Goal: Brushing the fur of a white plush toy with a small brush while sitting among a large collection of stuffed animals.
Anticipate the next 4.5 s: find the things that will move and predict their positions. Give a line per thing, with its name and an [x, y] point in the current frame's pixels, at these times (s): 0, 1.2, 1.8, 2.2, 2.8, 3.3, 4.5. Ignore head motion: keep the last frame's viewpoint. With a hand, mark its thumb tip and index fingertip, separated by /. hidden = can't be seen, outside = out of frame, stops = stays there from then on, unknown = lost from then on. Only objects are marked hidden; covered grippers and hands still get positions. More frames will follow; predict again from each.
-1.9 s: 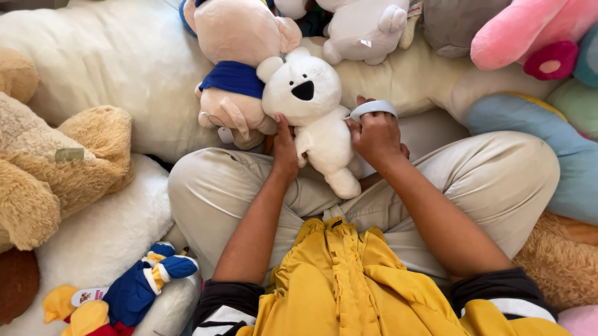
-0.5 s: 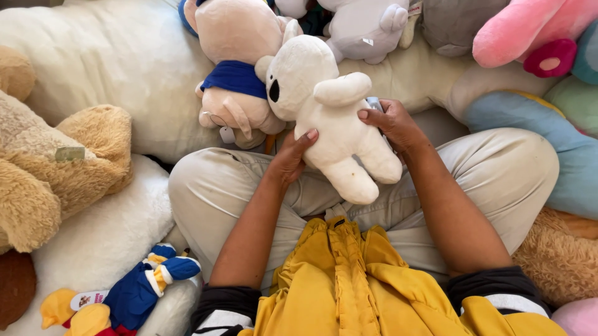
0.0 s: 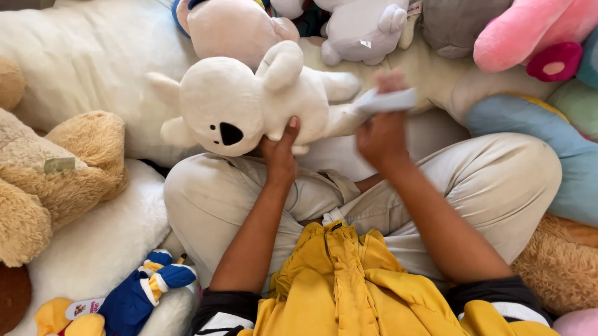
white plush rabbit: [260, 105] [285, 113] [297, 117] [308, 106] [304, 110] [305, 113] [316, 117]
small pale blue brush with loop handle: [381, 103] [372, 97] [390, 122] [370, 123] [366, 124] [362, 124] [399, 95]
left hand: [297, 113]/[283, 105] [312, 134]/[303, 119] [295, 133]/[298, 117] [302, 123]/[314, 120] [321, 128]/[314, 124] [309, 121]/[310, 124] [330, 139]/[317, 120]
right hand: [361, 116]/[378, 80] [367, 115]/[366, 79] [379, 156]/[363, 115] [358, 148]/[368, 133] [354, 148]/[361, 132] [344, 141]/[350, 131] [390, 120]/[393, 72]

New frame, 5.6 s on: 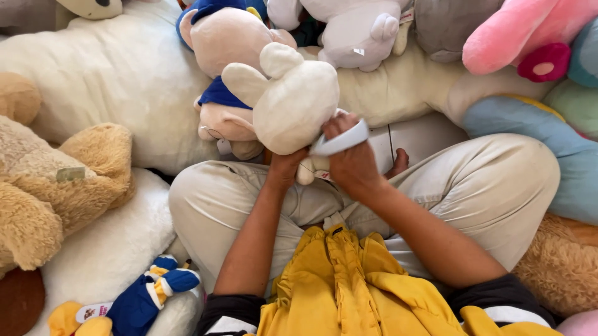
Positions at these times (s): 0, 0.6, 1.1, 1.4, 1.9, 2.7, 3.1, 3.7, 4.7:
white plush rabbit: [299, 114] [296, 130] [293, 124] [298, 128] [306, 129] [323, 132] [324, 132] [320, 123] [318, 112]
small pale blue brush with loop handle: [340, 141] [372, 107] [376, 109] [357, 121] [349, 127] [373, 99] [368, 90] [361, 97] [335, 137]
left hand: [314, 147]/[300, 124] [282, 155]/[292, 128] [284, 148]/[289, 120] [296, 159]/[298, 129] [304, 153]/[302, 127] [321, 154]/[319, 134] [322, 155]/[320, 135] [330, 142]/[288, 112] [317, 137]/[297, 129]
right hand: [333, 140]/[322, 121] [368, 119]/[367, 95] [376, 121]/[368, 89] [356, 136]/[344, 109] [337, 132]/[328, 111] [353, 109]/[357, 73] [354, 101]/[361, 66] [346, 109]/[364, 72] [321, 136]/[313, 121]

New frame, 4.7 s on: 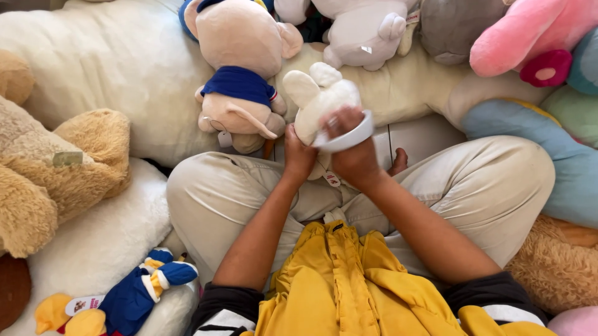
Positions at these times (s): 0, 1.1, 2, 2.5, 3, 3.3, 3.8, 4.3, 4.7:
white plush rabbit: [325, 110] [328, 118] [333, 114] [343, 115] [342, 128] [348, 144] [340, 149] [337, 155] [335, 147]
small pale blue brush with loop handle: [344, 135] [354, 120] [341, 130] [337, 138] [346, 127] [385, 91] [374, 101] [363, 112] [382, 103]
left hand: [323, 135]/[303, 126] [334, 149]/[315, 134] [328, 145]/[322, 126] [322, 131]/[322, 129] [337, 150]/[331, 135] [339, 150]/[338, 126] [329, 137]/[319, 126] [340, 137]/[330, 131] [317, 122]/[317, 124]
right hand: [330, 134]/[323, 118] [339, 119]/[329, 110] [332, 136]/[315, 119] [314, 141]/[302, 128] [326, 129]/[312, 116] [381, 104]/[377, 72] [373, 120]/[365, 85] [356, 132]/[342, 100] [368, 114]/[364, 80]

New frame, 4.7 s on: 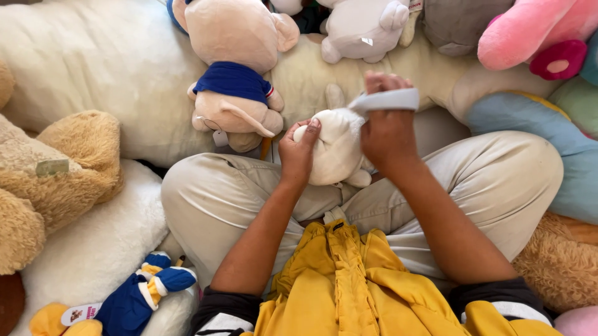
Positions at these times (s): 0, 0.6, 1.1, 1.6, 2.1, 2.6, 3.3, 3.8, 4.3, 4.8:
white plush rabbit: [335, 147] [328, 159] [328, 154] [328, 158] [338, 150] [344, 147] [342, 119] [330, 129] [329, 128] [337, 147]
small pale blue brush with loop handle: [384, 101] [351, 128] [353, 121] [349, 123] [371, 105] [382, 99] [346, 138] [348, 137] [353, 148] [379, 123]
left hand: [316, 121]/[316, 122] [319, 126]/[321, 128] [314, 128]/[316, 129] [317, 125]/[319, 127] [318, 125]/[322, 131] [318, 127]/[326, 133] [315, 129]/[323, 134] [313, 128]/[321, 134] [310, 128]/[316, 136] [317, 136]/[318, 139]
right hand: [370, 113]/[366, 77] [336, 132]/[323, 111] [339, 126]/[326, 116] [335, 129]/[322, 115] [367, 121]/[363, 91] [356, 110]/[369, 85] [312, 149]/[318, 122] [315, 153]/[322, 122] [320, 150]/[330, 125] [351, 128]/[368, 106]

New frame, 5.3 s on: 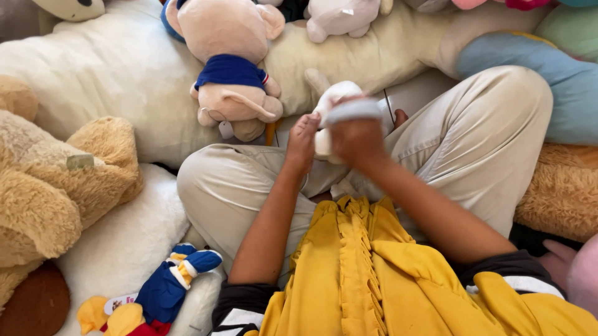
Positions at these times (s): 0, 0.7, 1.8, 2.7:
white plush rabbit: [333, 110] [338, 123] [338, 112] [323, 116]
small pale blue brush with loop handle: [353, 112] [383, 108] [345, 147] [370, 108]
left hand: [317, 112]/[322, 119] [313, 109]/[321, 116] [309, 109]/[317, 115] [285, 110]/[292, 108]
right hand: [325, 123]/[325, 110] [356, 115]/[365, 90] [320, 149]/[315, 132] [353, 111]/[360, 95]

